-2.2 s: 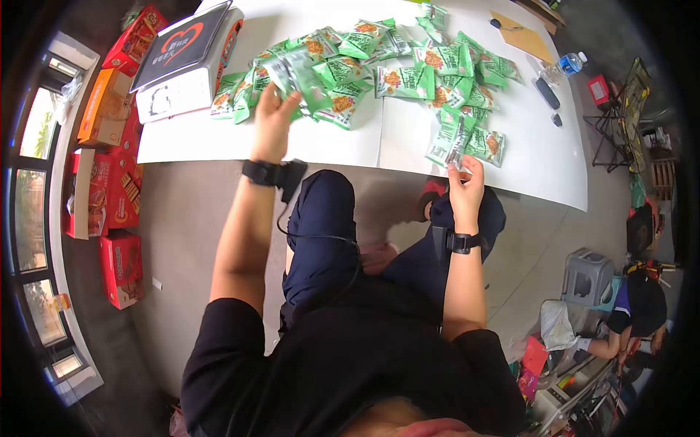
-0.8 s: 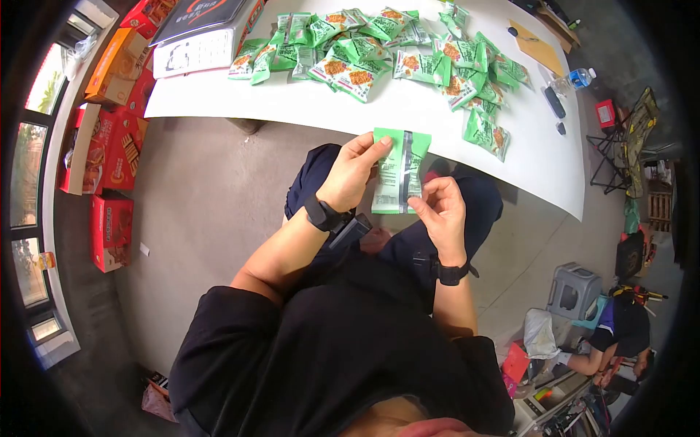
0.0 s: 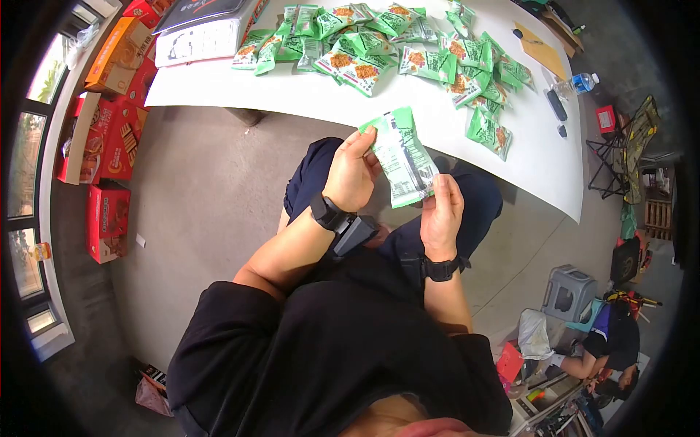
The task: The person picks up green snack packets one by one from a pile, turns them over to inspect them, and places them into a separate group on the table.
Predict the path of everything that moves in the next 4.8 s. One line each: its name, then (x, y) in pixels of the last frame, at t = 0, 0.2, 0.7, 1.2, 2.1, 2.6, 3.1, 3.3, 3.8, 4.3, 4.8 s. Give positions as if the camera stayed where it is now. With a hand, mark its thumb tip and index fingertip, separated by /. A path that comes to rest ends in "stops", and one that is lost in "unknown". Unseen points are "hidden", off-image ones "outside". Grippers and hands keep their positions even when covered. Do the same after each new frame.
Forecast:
green snack packet: (401, 156) (400, 150) (406, 151) (394, 149) (397, 142) (342, 50) (315, 11) stops
green snack packet: (489, 133) (489, 133) (489, 133) (489, 133) (489, 133) (489, 127) (491, 127) (499, 132) (444, 153) (433, 151) (405, 137)
left hand: (372, 131)/(382, 124) (369, 123)/(379, 119) (373, 122)/(405, 138) (377, 131)/(395, 128) (402, 152)/(407, 135) (346, 48)/(350, 41) (358, 57)/(357, 50) (397, 126)/(405, 124) (409, 164)/(427, 167) (387, 133)/(423, 152) (389, 118)/(403, 108)
right hand: (445, 178)/(429, 184) (425, 180)/(424, 182) (411, 189)/(414, 183) (426, 187)/(427, 178) (424, 162)/(422, 157) (472, 133)/(496, 121) (483, 132)/(502, 122) (504, 135)/(505, 130) (484, 148)/(469, 147) (448, 166)/(450, 152) (438, 184)/(447, 156)

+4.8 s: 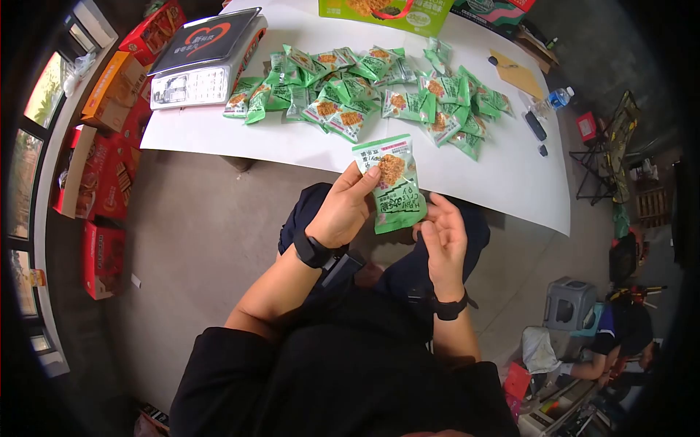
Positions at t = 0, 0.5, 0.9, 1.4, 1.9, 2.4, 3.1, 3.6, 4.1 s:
green snack packet: (390, 182) (394, 192) (391, 186) (337, 113) (297, 63) stops
green snack packet: (408, 105) (408, 105) (408, 105) (408, 105) (409, 105) (424, 151) (424, 188) (436, 197) (431, 198)
left hand: (374, 167)/(387, 155) (369, 166)/(390, 163) (386, 197)/(393, 177) (335, 113)/(339, 107) (329, 108)/(325, 103) (380, 165)/(380, 153) (412, 231)/(417, 228) (400, 219)/(411, 220) (392, 214)/(405, 217)
right hand: (423, 224)/(430, 196) (418, 216)/(418, 215) (418, 207)/(415, 208) (447, 151)/(447, 149) (429, 113)/(424, 120) (464, 139)/(457, 141) (446, 190)/(435, 184) (469, 183)/(460, 177) (464, 177)/(459, 174)

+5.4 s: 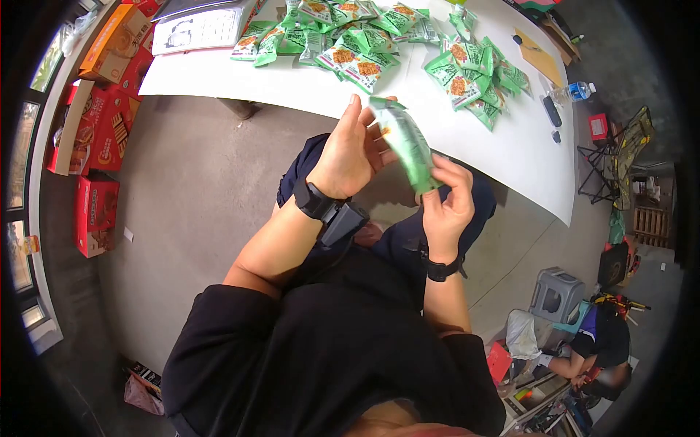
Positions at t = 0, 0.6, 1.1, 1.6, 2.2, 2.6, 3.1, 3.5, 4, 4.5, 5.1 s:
green snack packet: (406, 144) (411, 132) (378, 95) outside outside outside hidden hidden hidden hidden hidden
green snack packet: (454, 80) (454, 80) (454, 80) (454, 80) (441, 90) (424, 125) (419, 138) (421, 143) (419, 137) (406, 143) (404, 144)
left hand: (357, 96)/(395, 101) (381, 116)/(388, 97) (372, 102)/(378, 92) outside (395, 103)/(403, 111) (388, 96)/(399, 104) (381, 101)/(394, 114) (384, 105)/(395, 115) (382, 107)/(413, 117) (386, 113)/(408, 113) (377, 110)/(411, 109)
right hand: (422, 178)/(432, 170) (412, 169)/(404, 163) (442, 126)/(440, 121) (459, 101)/(457, 103) (453, 117)/(452, 113) (424, 166)/(418, 160) (428, 176)/(421, 167) (454, 173)/(441, 169) (427, 174)/(432, 170) (418, 182)/(419, 182) (419, 181)/(424, 183)

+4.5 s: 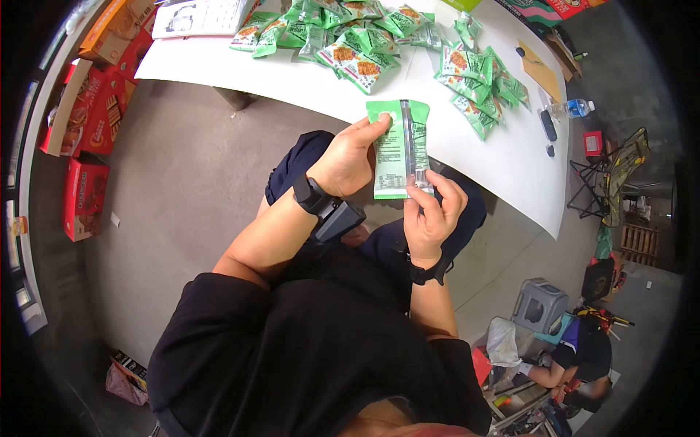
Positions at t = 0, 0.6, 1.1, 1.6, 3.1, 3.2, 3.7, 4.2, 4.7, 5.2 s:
green snack packet: (400, 149) (399, 149) (418, 125) (371, 48) outside stops
green snack packet: (474, 116) (474, 116) (474, 116) (474, 116) (404, 133) (407, 139) (414, 152) (412, 151) stops
left hand: (383, 115)/(405, 117) (374, 112)/(408, 114) (390, 115)/(406, 116) (372, 53)/(376, 47) (387, 109)/(399, 109) (390, 114)/(405, 114) (392, 114)/(411, 120) (385, 114)/(404, 120) (390, 118)/(412, 130) (411, 154)/(425, 133)
right hand: (409, 187)/(410, 188) (411, 187)/(415, 189) (432, 160)/(431, 150) (468, 135)/(475, 132) (430, 165)/(442, 164) (439, 162)/(447, 161) (441, 176)/(435, 189) (446, 180)/(436, 191) (415, 179)/(424, 183) (411, 193)/(410, 191)

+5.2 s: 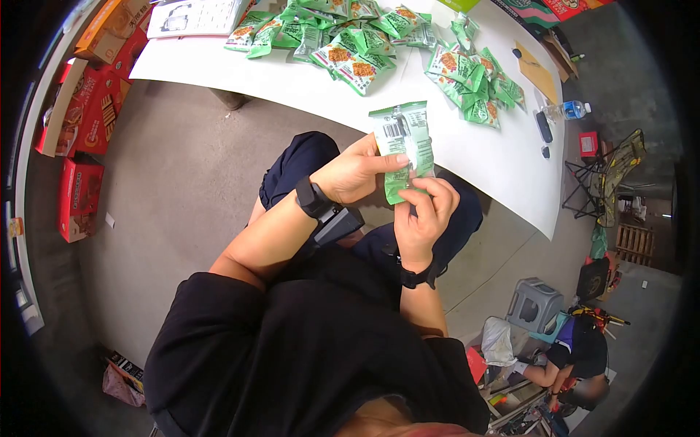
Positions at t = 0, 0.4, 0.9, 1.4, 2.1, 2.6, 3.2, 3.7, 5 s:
green snack packet: (404, 151) (411, 151) (405, 141) (382, 93) (355, 20) stops
green snack packet: (454, 91) (454, 91) (454, 91) (454, 91) (465, 96) (436, 124) (419, 172) (407, 163) (375, 152)
left hand: (406, 157)/(421, 136) (395, 147)/(417, 129) (403, 154)/(407, 125) (385, 99)/(380, 75) (354, 38)/(338, 20) (409, 128)/(413, 119) (390, 189)/(400, 187) (384, 194)/(393, 187) (356, 136)/(371, 127)
right hand: (406, 196)/(405, 194) (406, 193)/(419, 195) (420, 164)/(423, 157) (466, 123)/(468, 123) (478, 115)/(474, 115) (483, 132)/(479, 131) (447, 150)/(443, 157) (464, 158)/(435, 151) (391, 193)/(399, 175)

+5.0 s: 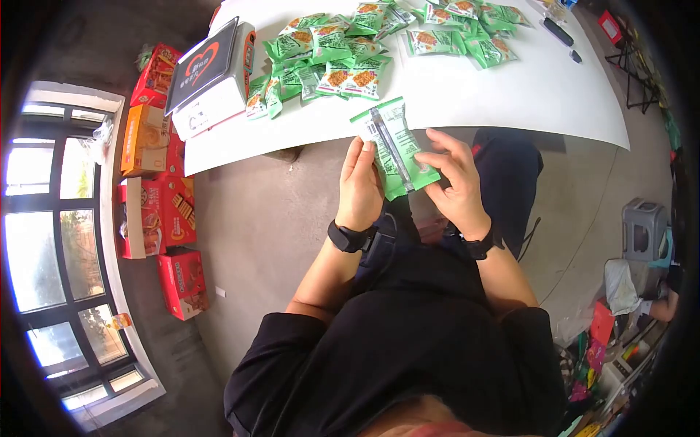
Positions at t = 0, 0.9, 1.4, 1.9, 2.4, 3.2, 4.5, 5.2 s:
green snack packet: (394, 147) (411, 134) (405, 129) (328, 83) (292, 37) hidden hidden hidden
green snack packet: (434, 43) (434, 43) (434, 43) (434, 43) (434, 40) (414, 35) (393, 62) (375, 56)
left hand: (369, 143)/(379, 128) (405, 152)/(373, 113) (401, 142)/(368, 109) (333, 90)/(310, 77) (306, 42)/(280, 34) (362, 48)/(352, 43) (346, 62)/(365, 60) (342, 62)/(370, 50)
right hand: (429, 177)/(421, 158) (424, 162)/(410, 160) (429, 142)/(423, 153) (446, 91)/(448, 82) (441, 61)/(440, 34) (423, 58)/(431, 28) (425, 61)/(427, 66) (407, 83)/(411, 79)

